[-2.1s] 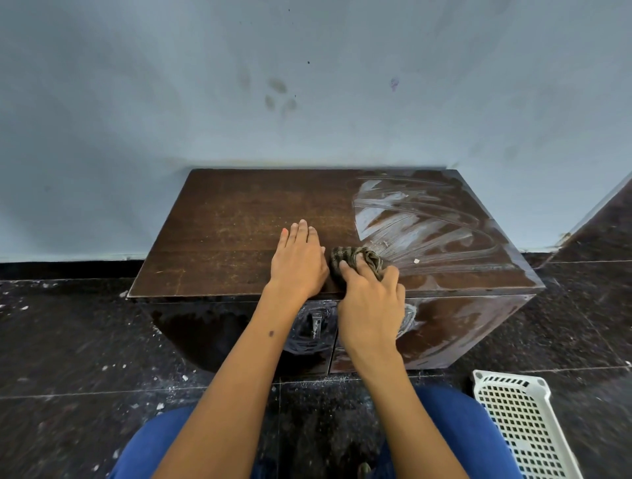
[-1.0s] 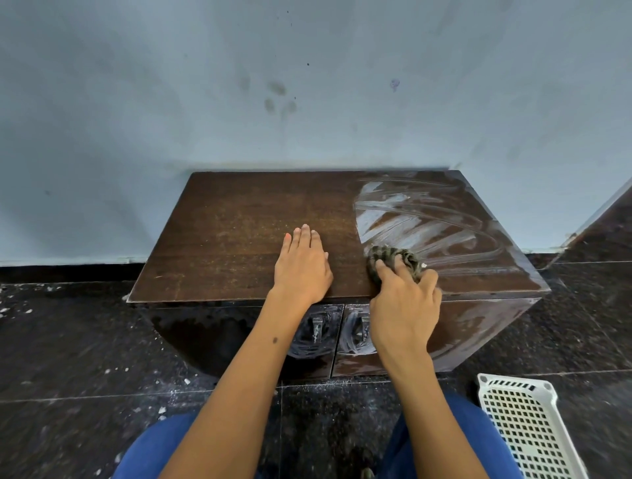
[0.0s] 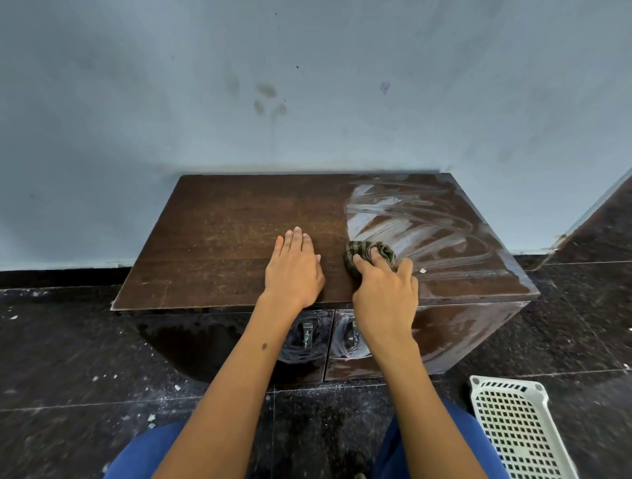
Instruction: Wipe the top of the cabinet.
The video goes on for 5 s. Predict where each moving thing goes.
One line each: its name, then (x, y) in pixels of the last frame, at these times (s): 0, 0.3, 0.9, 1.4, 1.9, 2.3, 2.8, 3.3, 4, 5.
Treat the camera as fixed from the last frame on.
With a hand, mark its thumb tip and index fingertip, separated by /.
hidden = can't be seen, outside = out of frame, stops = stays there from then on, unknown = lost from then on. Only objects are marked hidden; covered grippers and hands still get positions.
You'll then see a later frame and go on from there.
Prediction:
dark striped cleaning cloth: (370, 257) (361, 233) (361, 236) (358, 233) (356, 231) (354, 218) (353, 209) (353, 204) (351, 193) (357, 181)
left hand: (315, 252)/(303, 227) (319, 252)/(308, 228) (322, 247)/(311, 224) (324, 247)/(311, 222) (323, 245)/(310, 220) (327, 235)/(315, 213) (326, 233)/(315, 211) (325, 234)/(316, 210) (325, 233)/(317, 209) (321, 230)/(313, 208)
right hand: (371, 274)/(360, 245) (359, 246)/(349, 229) (360, 251)/(349, 234) (355, 246)/(347, 224) (353, 244)/(345, 227) (344, 233)/(342, 219) (345, 224)/(342, 210) (345, 218)/(341, 205) (345, 208)/(341, 202) (348, 195)/(347, 185)

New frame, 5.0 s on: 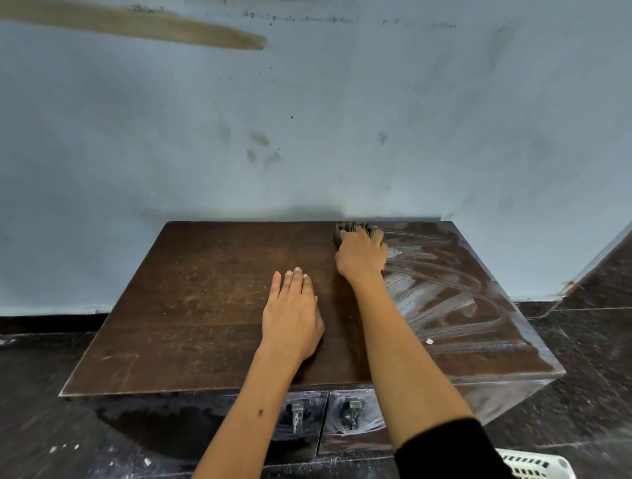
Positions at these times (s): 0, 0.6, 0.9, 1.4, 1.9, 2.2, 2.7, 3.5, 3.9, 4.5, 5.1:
dark striped cleaning cloth: (354, 231) (357, 218) (343, 218) (351, 219) (345, 223) (369, 225) (373, 247) (392, 296) (392, 291) (397, 303) (400, 316)
left hand: (315, 290)/(307, 263) (315, 290)/(308, 262) (316, 287)/(308, 263) (331, 291)/(322, 264) (332, 290)/(322, 263) (341, 291)/(329, 263) (352, 296)/(337, 267) (354, 316)/(336, 283) (350, 314)/(337, 283) (353, 314)/(336, 283) (361, 308)/(341, 282)
right hand: (345, 246)/(344, 235) (349, 237)/(353, 232) (341, 233)/(339, 224) (346, 233)/(343, 224) (342, 237)/(337, 228) (366, 241)/(362, 234) (367, 262)/(362, 244) (389, 314)/(381, 284) (382, 312)/(379, 280) (390, 325)/(385, 292) (394, 333)/(389, 301)

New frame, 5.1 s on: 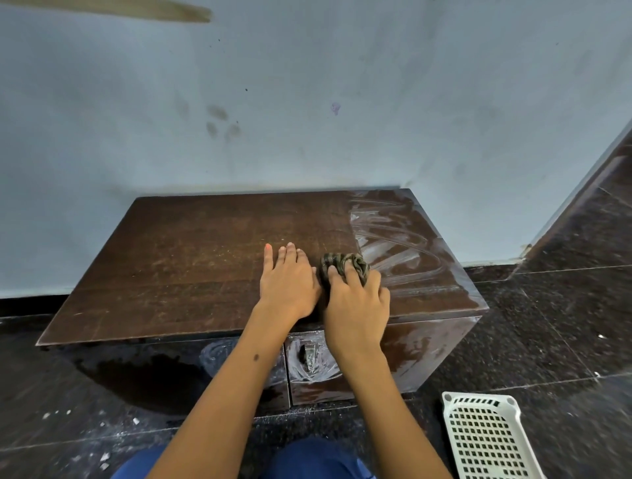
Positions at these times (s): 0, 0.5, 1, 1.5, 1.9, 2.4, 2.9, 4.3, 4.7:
dark striped cleaning cloth: (345, 268) (366, 276) (386, 279) (373, 256) (374, 251) (369, 250) (369, 256) (367, 246) (359, 217)
left hand: (312, 264)/(297, 243) (320, 268)/(307, 244) (329, 270)/(317, 245) (336, 269)/(322, 244) (337, 267)/(321, 244) (336, 267)/(322, 244) (334, 266)/(321, 242) (332, 264)/(322, 240) (332, 262)/(321, 240)
right hand: (338, 282)/(336, 256) (361, 288)/(357, 258) (384, 297)/(375, 264) (375, 273)/(364, 245) (368, 263)/(362, 242) (363, 261)/(357, 243) (367, 269)/(360, 243) (365, 259)/(359, 237) (354, 232)/(348, 215)

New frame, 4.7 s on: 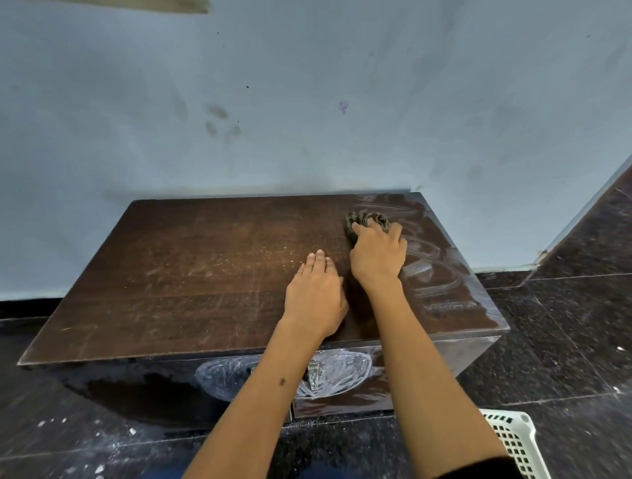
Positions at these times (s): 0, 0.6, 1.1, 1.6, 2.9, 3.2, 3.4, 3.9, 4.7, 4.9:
dark striped cleaning cloth: (367, 224) (364, 219) (362, 209) (365, 202) (374, 190) (384, 189) (383, 191) (383, 203) (392, 230) (400, 258)
left hand: (338, 274)/(327, 250) (339, 272)/(326, 246) (339, 271)/(326, 245) (339, 271)/(326, 246) (351, 272)/(340, 243) (351, 271)/(341, 243) (351, 270)/(340, 242) (352, 271)/(340, 243) (366, 280)/(352, 249) (365, 281)/(351, 249)
right hand: (362, 241)/(355, 222) (357, 232)/(353, 223) (357, 224)/(352, 210) (358, 219)/(354, 209) (363, 205)/(364, 201) (381, 207)/(380, 202) (380, 208)/(379, 204) (382, 218)/(375, 202) (388, 245)/(380, 222) (398, 275)/(391, 246)

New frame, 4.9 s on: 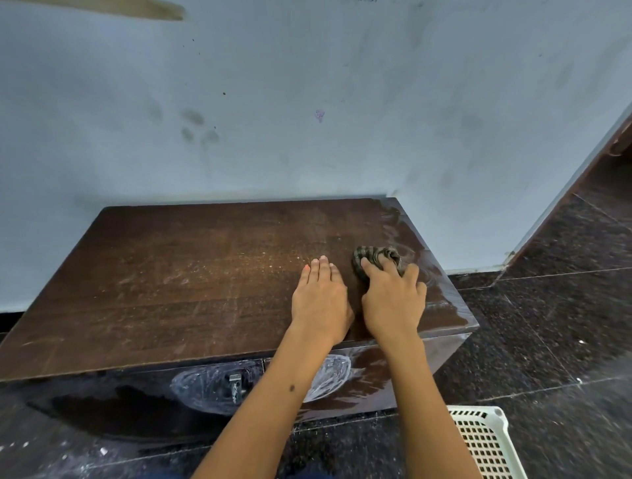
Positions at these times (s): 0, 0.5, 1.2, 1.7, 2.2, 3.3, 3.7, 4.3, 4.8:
dark striped cleaning cloth: (376, 261) (382, 268) (389, 282) (396, 289) (397, 286) (402, 293) (434, 297) (452, 300) (440, 289)
left hand: (343, 284)/(329, 254) (342, 282)/(329, 254) (345, 282)/(329, 256) (345, 284)/(329, 258) (361, 291)/(345, 261) (365, 290)/(347, 261) (365, 290)/(348, 262) (374, 288)/(356, 260) (374, 289)/(357, 261)
right hand: (375, 278)/(367, 249) (381, 285)/(373, 256) (388, 300)/(380, 267) (399, 311)/(388, 275) (395, 305)/(388, 270) (403, 309)/(392, 276) (432, 313)/(422, 279) (453, 321)/(444, 285) (442, 305)/(431, 273)

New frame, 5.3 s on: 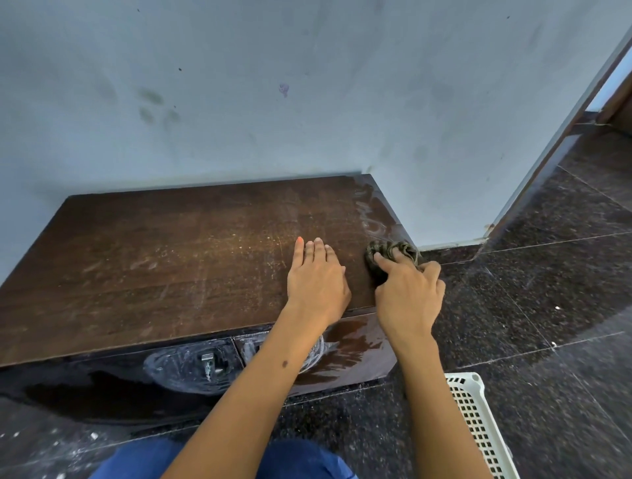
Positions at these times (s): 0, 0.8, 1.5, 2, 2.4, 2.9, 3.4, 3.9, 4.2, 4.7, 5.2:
dark striped cleaning cloth: (392, 257) (374, 224) (371, 226) (367, 217) (369, 221) (367, 216) (365, 225) (359, 222) (353, 194) (361, 186) (363, 175)
left hand: (341, 261)/(326, 236) (339, 259)/(325, 234) (336, 256)/(324, 232) (335, 258)/(324, 232) (336, 258)/(323, 231) (333, 255)/(321, 230) (333, 254)/(322, 229) (337, 253)/(323, 227) (335, 250)/(321, 224) (335, 245)/(321, 222) (336, 243)/(323, 224)
right hand: (394, 273)/(383, 244) (373, 239)/(364, 216) (371, 242)/(361, 218) (366, 233)/(355, 212) (366, 236)/(359, 215) (366, 231)/(357, 210) (365, 239)/(357, 215) (358, 235)/(351, 213) (346, 209)/(343, 191) (354, 201)/(352, 195) (353, 190)/(355, 187)

